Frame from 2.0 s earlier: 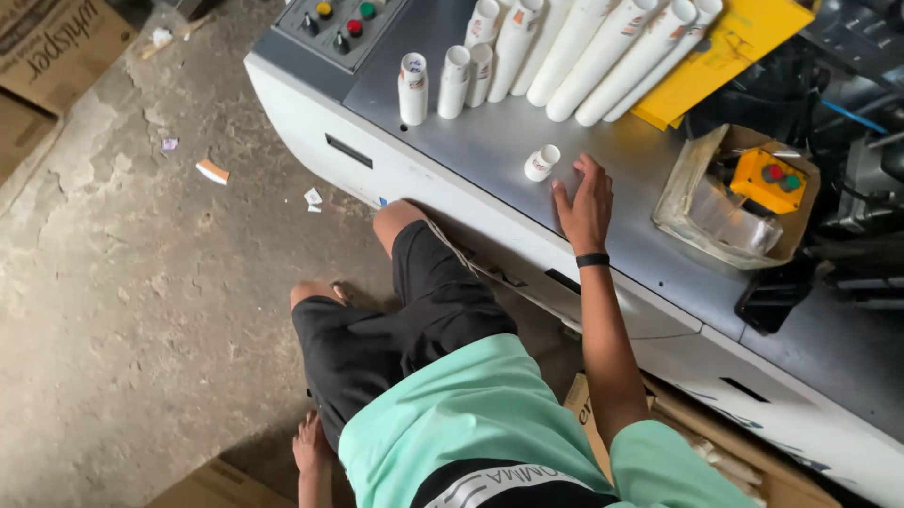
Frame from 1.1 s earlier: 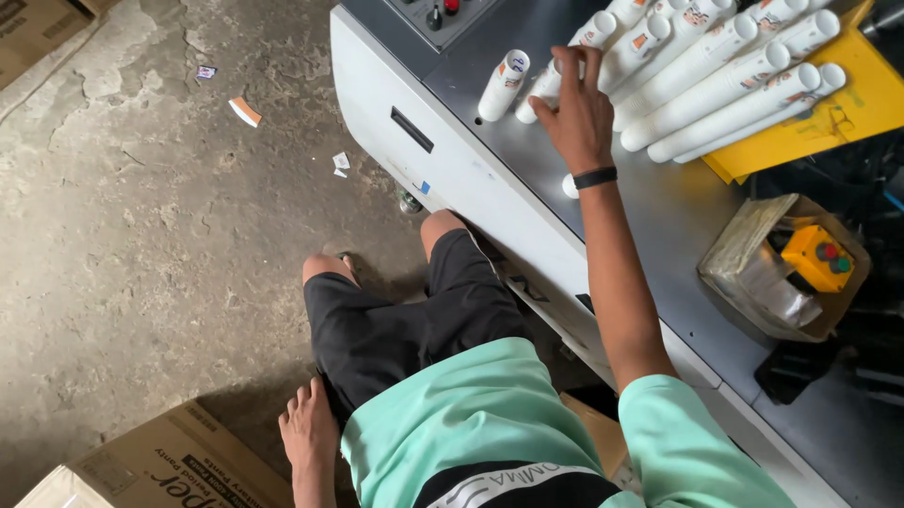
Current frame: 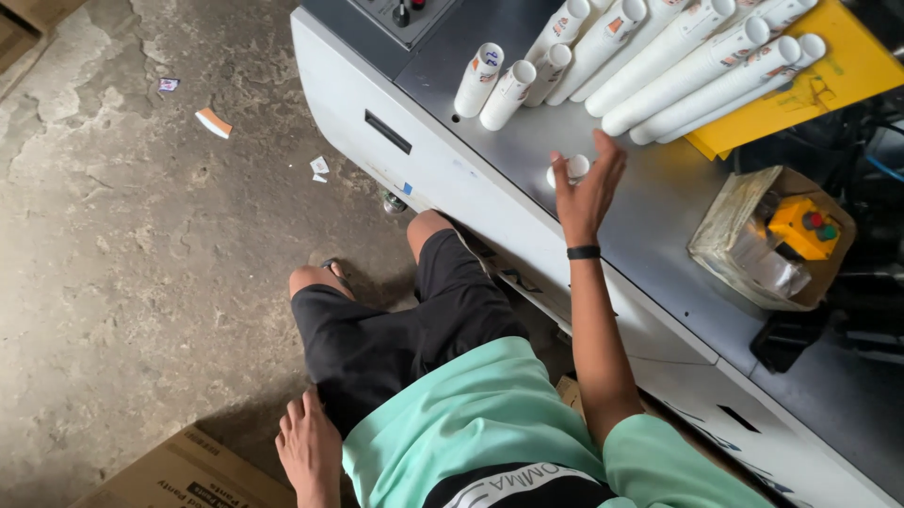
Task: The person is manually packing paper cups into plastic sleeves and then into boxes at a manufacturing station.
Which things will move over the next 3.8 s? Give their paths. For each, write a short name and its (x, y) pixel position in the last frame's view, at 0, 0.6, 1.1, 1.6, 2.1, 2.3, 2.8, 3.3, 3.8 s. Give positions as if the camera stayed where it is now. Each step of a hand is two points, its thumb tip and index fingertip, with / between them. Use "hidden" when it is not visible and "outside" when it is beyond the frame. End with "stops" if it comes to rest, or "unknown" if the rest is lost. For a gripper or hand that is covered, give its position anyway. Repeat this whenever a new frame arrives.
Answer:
few nested paper cups: (568, 171) (554, 50) (547, 86) (539, 131) hidden hidden hidden hidden hidden
short stack of paper cups: (547, 76) (547, 76) (545, 97) (538, 140) (637, 16) hidden hidden hidden hidden
tall stack of paper cups: (596, 51) (596, 51) (596, 51) (596, 51) (596, 51) (620, 53) (602, 71) (582, 81) (578, 85)
left hand: (320, 411)/(312, 396) (390, 349)/(382, 347) stops
right hand: (546, 154)/(589, 131) (551, 65)/(589, 19) (530, 99)/(556, 68) (534, 147)/(558, 115) (599, 48)/(666, 6) (577, 74)/(611, 52) (550, 107)/(578, 74) (551, 111)/(585, 66) (571, 95)/(606, 51)

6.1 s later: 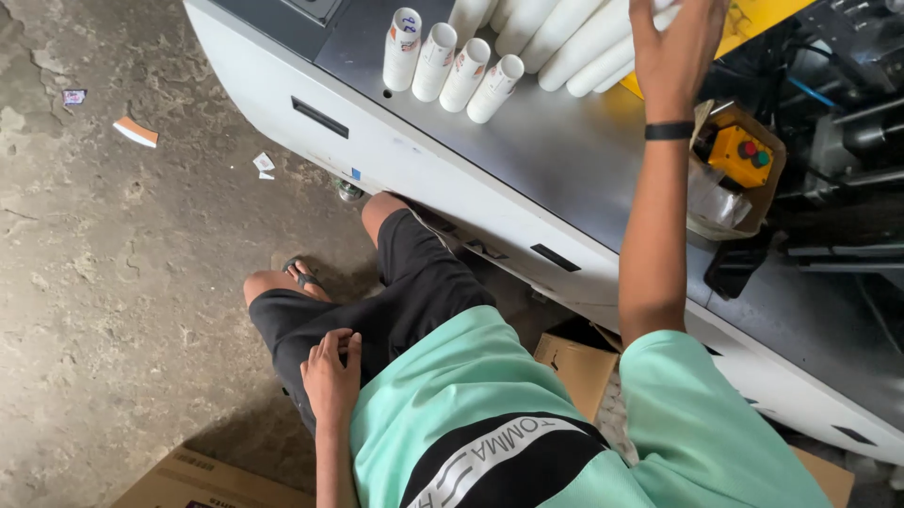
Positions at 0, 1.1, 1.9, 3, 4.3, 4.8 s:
tall stack of paper cups: hidden (589, 53) (627, 83) (577, 93) (684, 60) hidden
tall stack of paper cups: (582, 45) (582, 45) (582, 45) (582, 45) (582, 45) (603, 71)

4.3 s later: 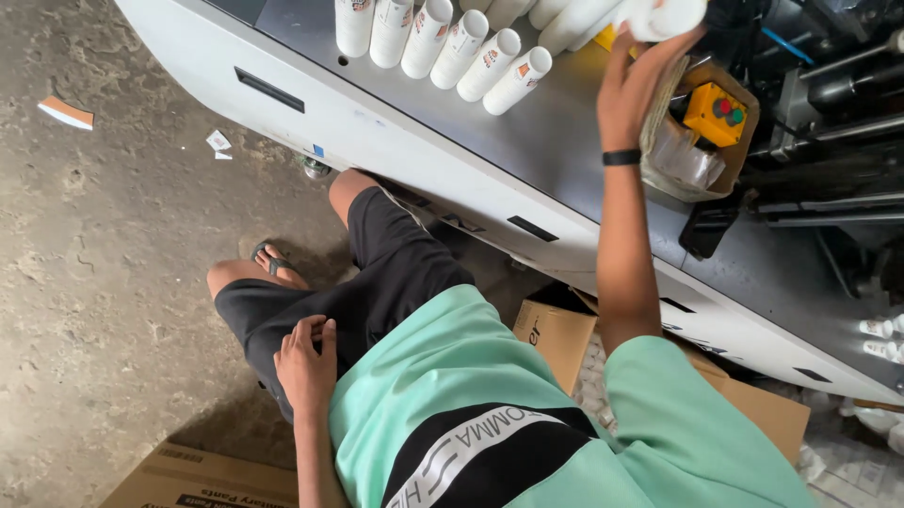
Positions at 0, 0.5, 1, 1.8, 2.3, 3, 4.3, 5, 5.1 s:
tall stack of paper cups: (572, 25) (591, 44) (611, 64) (666, 47) (605, 95) (588, 102) hidden hidden hidden

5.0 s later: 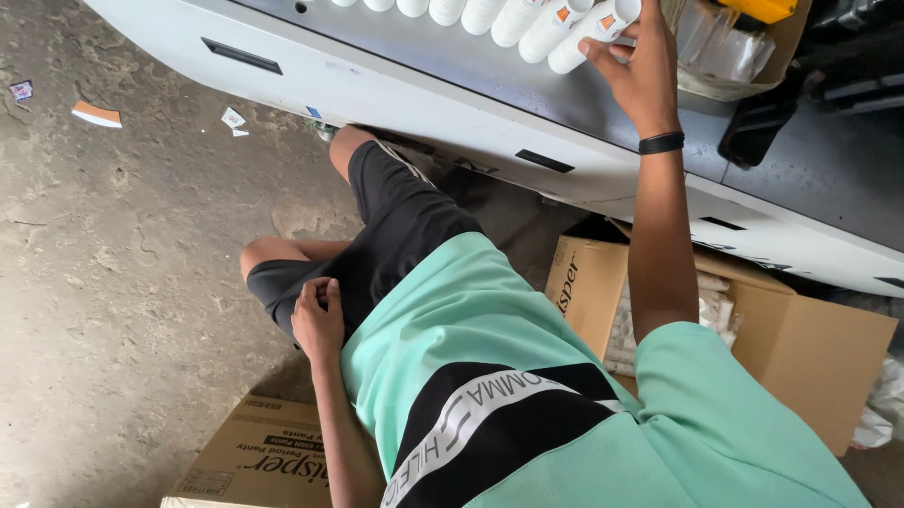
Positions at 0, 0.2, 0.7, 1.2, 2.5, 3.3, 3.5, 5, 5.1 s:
short stack of paper cups: (592, 35) (588, 37) (582, 33) (582, 33) (597, 72) stops
right hand: (583, 40)/outside (579, 46)/outside (617, 20)/outside outside (577, 85)/(612, 54) (606, 48)/(642, 25) (617, 50)/(655, 33) (575, 80)/(619, 30) (571, 82)/(622, 31)

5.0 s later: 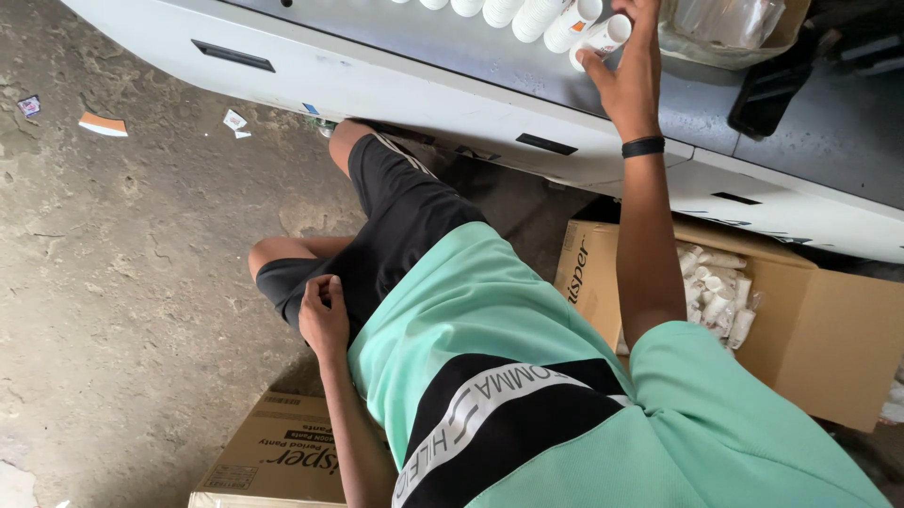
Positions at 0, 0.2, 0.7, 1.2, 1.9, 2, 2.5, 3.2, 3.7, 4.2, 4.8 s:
short stack of paper cups: (600, 41) (598, 40) (580, 21) (580, 10) (580, 10) (580, 10) (580, 10) (580, 10) (587, 8) (557, 197) (528, 225)
clear plastic sleeve: hidden hidden hidden hidden (422, 176) (421, 188) (377, 273) (456, 154) outside (571, 192) (536, 227)
left hand: (335, 276)/(331, 279) (335, 277)/(332, 280) (336, 276)/(333, 279) (338, 271)/(334, 274) (432, 237)/(429, 227) (417, 242)/(415, 232) (349, 256)/(351, 270) (447, 188)/(440, 188) (586, 57)/(599, 34) (511, 190)/(506, 171) (514, 214)/(516, 211)
right hand: (575, 56)/outside (571, 59)/(622, 0) (569, 25)/outside unknown

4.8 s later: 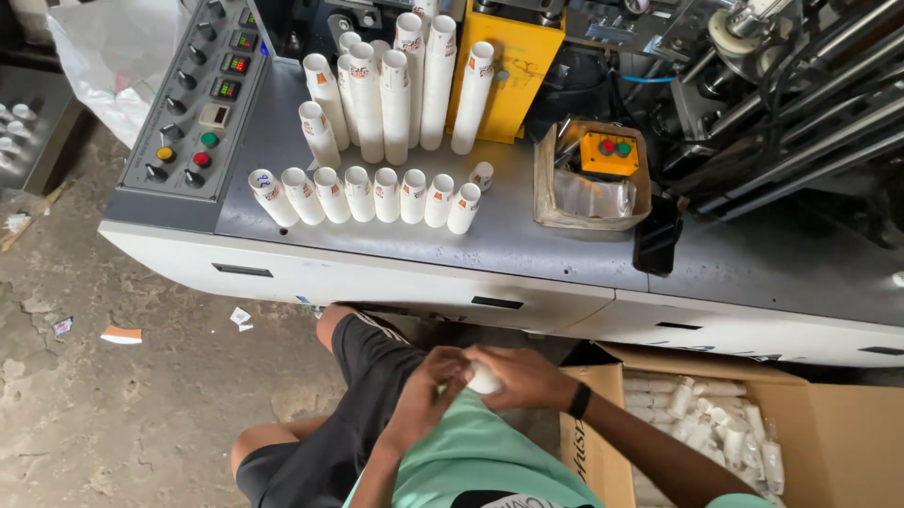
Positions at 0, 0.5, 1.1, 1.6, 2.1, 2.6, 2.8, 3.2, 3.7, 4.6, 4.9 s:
short stack of paper cups: (463, 207) (463, 207) (463, 207) (463, 207) (432, 197) (495, 358) (451, 370) (474, 373) hidden hidden hidden
clear plastic sleeve: hidden hidden (416, 356) (398, 342) (444, 178) (504, 348) (458, 356) (480, 366) hidden hidden hidden
clear plastic sleeve: hidden hidden hidden hidden hidden hidden hidden hidden hidden (509, 249) (464, 395)
left hand: (458, 367)/(462, 365) (458, 371)/(463, 371) (400, 382)/(397, 379) (393, 359)/(393, 365) (457, 231)/(463, 216) (444, 344)/(439, 338) (432, 329)/(445, 321) (466, 356)/(469, 357) (472, 381)/(467, 367) (498, 269)/(507, 268) (471, 360)/(481, 358)
right hand: (490, 404)/(476, 357) (452, 401)/(443, 338) (416, 397)/(422, 372) (419, 377)/(425, 380) (480, 190)/(473, 184) (423, 376)/(434, 366) (434, 329)/(437, 324) (478, 396)/(470, 344) (608, 191)/(612, 194) (520, 295)/(517, 281) (446, 356)/(441, 337)

